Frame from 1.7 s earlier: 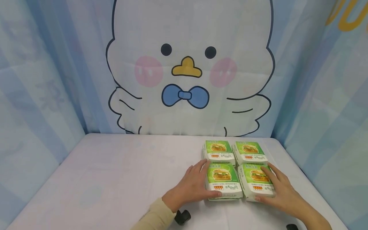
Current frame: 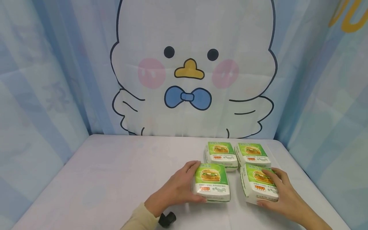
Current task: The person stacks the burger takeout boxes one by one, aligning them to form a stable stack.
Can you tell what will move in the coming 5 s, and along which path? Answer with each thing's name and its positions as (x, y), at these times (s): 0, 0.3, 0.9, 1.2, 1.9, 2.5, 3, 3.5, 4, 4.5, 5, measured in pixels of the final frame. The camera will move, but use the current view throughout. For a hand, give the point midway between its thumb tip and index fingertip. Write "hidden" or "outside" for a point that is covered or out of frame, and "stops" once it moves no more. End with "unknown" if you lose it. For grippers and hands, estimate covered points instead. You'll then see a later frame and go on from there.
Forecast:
green and white burger box: (212, 183) (205, 181) (193, 178) (189, 177) (186, 177) (188, 181) (186, 182) (184, 194) stops
green and white burger box: (260, 184) (257, 183) (250, 179) (244, 174) (231, 170) (225, 168) (213, 171) (201, 171) (195, 172) (191, 173) (190, 173)
left hand: (205, 178) (199, 177) (188, 175) (185, 174) (182, 173) (183, 176) (182, 176) (180, 175) (179, 172) (179, 170) (180, 168)
right hand: (258, 183) (256, 182) (248, 177) (243, 173) (230, 169) (225, 167) (213, 169) (203, 171) (196, 172) (192, 174) (193, 176)

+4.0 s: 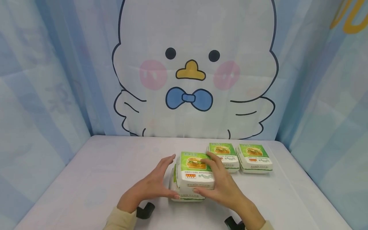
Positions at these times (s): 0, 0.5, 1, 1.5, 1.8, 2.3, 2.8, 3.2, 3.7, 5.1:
right hand: (198, 173) (193, 174) (194, 176) (206, 174) (216, 169) (230, 164) (241, 162) (245, 160) stops

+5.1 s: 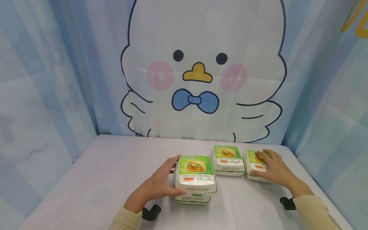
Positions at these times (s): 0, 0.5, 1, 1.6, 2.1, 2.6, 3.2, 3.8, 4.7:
green and white burger box: (262, 166) (264, 169) (267, 168) (265, 161) (258, 155) (251, 153) (244, 152) (234, 152) (214, 156)
right hand: (252, 162) (254, 163) (257, 162) (256, 156) (249, 152) (242, 151) (236, 150) (226, 150) (208, 154)

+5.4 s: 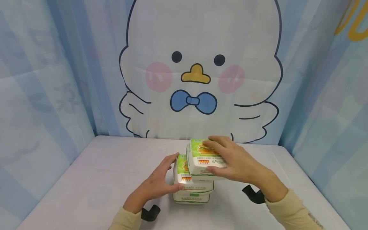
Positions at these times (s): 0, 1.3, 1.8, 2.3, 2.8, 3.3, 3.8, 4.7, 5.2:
green and white burger box: (206, 160) (195, 160) stops
right hand: (204, 154) (191, 159) (193, 160) (197, 158) (217, 146) (225, 149) (229, 152) (221, 156) (220, 158)

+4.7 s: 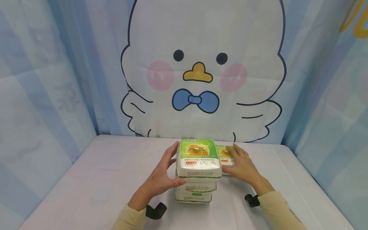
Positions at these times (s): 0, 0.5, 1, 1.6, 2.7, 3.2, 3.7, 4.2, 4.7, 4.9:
green and white burger box: (228, 160) (228, 162) (228, 162) (235, 157) (241, 141) (240, 135) (236, 132) (229, 130) (220, 134) (216, 136)
right hand: (223, 155) (222, 157) (223, 158) (229, 154) (238, 139) (239, 134) (235, 131) (228, 130) (219, 133) (216, 134)

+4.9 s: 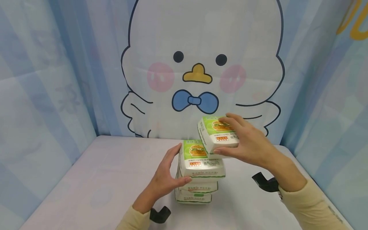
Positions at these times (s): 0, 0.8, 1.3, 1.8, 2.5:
green and white burger box: (219, 137) (211, 141) (204, 142) stops
right hand: (217, 135) (212, 132) (206, 133) (208, 135) (217, 131)

